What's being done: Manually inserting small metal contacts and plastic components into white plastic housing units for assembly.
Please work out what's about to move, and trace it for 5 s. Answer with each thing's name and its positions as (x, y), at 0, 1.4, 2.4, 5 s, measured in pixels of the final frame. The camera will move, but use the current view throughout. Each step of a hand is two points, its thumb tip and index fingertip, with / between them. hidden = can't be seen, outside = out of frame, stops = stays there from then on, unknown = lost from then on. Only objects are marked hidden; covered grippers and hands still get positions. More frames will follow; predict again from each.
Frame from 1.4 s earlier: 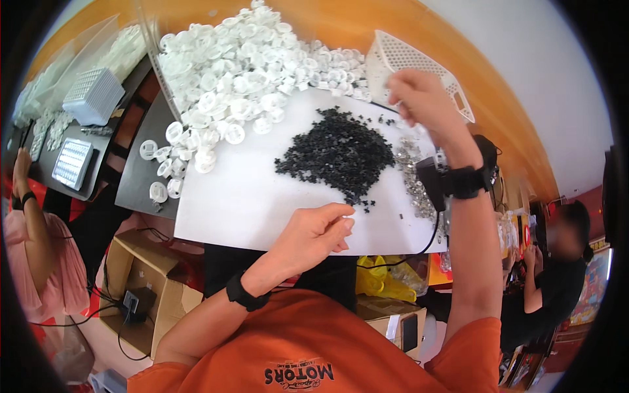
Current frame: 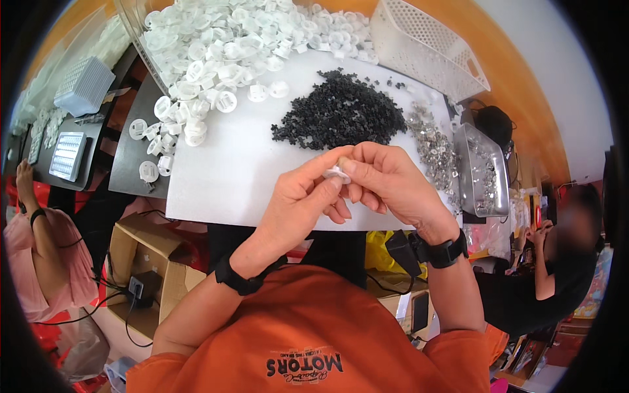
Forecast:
round white plastic housing: (336, 175) (353, 182) hidden (342, 178)
left hand: (340, 180)/(348, 151) (341, 179)/(353, 173) unknown
right hand: (348, 158)/(347, 176) (380, 169)/(374, 182) (422, 173)/(417, 162) (423, 153)/(421, 147)

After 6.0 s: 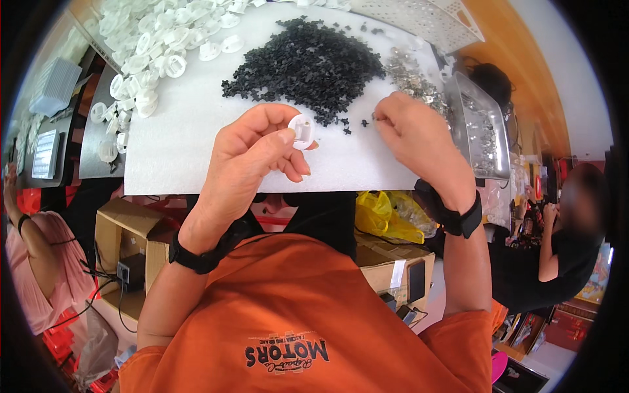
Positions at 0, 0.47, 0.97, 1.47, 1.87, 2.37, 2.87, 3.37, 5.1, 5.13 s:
small metal contact: (374, 118) (373, 119) (373, 123) (376, 124) (313, 143) (306, 136) (304, 137) (302, 137) hidden hidden
right hand: (386, 121)/(390, 120) (380, 128)/(386, 130) (386, 133)/(389, 134) (387, 128)/(389, 126) (325, 143)/(324, 139) (322, 137)/(321, 138) (316, 141)/(314, 137) (322, 155)/(312, 142) (303, 144)/(305, 153) (305, 145)/(306, 153)

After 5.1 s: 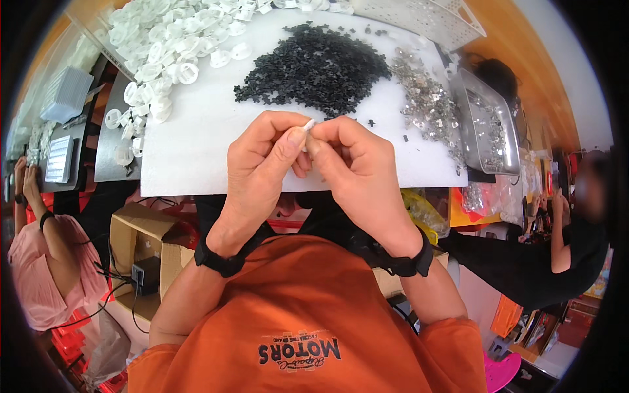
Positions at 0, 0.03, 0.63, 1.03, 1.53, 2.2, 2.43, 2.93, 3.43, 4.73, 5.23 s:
small black plastic insert: (371, 123) (371, 123) (371, 123) (371, 123) (372, 121) (373, 132) (373, 136) (354, 131) (324, 124) (288, 120) (289, 125)
left hand: (299, 131)/(311, 128) (297, 130)/(312, 127) (297, 128)/(315, 121) (285, 120)/(310, 120) (288, 124)/(313, 124) unknown
right hand: (313, 144)/(315, 153) (316, 145)/(317, 153) (308, 137)/(313, 144) (385, 122)/(378, 115) (384, 125)/(382, 121) (387, 142)/(397, 141) (381, 139)/(387, 137) (384, 137)/(390, 140) (336, 124)/(337, 131) (299, 113)/(306, 115) (299, 113)/(306, 117)

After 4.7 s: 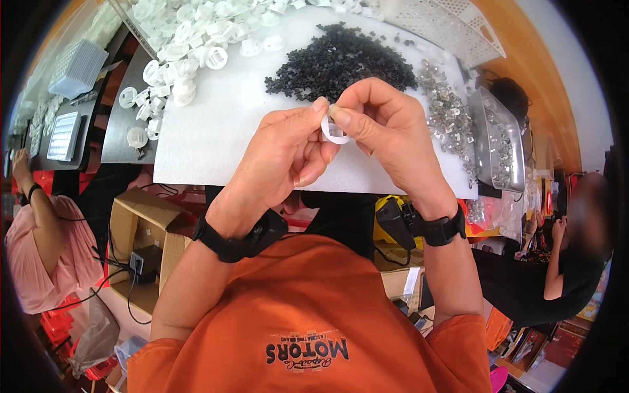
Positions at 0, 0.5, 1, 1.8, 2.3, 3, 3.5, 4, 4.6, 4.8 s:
round white plastic housing: (336, 129) (337, 134) (347, 141) (349, 145) (350, 148) (354, 144) (349, 132) stops
small black plastic insert: (331, 119) (332, 124) (343, 133) (347, 139) (349, 138) (353, 137) (349, 129) (347, 128) stops
left hand: (319, 96)/(334, 136) (320, 101)/(339, 138) (332, 113)/(349, 140) (340, 141)/(362, 140) (346, 136)/(362, 142) (346, 133)/(363, 130) (342, 130)/(356, 125) (337, 129)/(354, 119) (334, 125)/(354, 124) (332, 123)/(353, 121)
right hand: (338, 113)/(343, 116) (339, 113)/(343, 118) (357, 124)/(362, 123) (359, 141)/(369, 158) (359, 143)/(368, 160) (366, 139)/(368, 155) (359, 137)/(362, 132) (358, 135)/(362, 132) (357, 130)/(362, 129) (359, 128)/(363, 126)

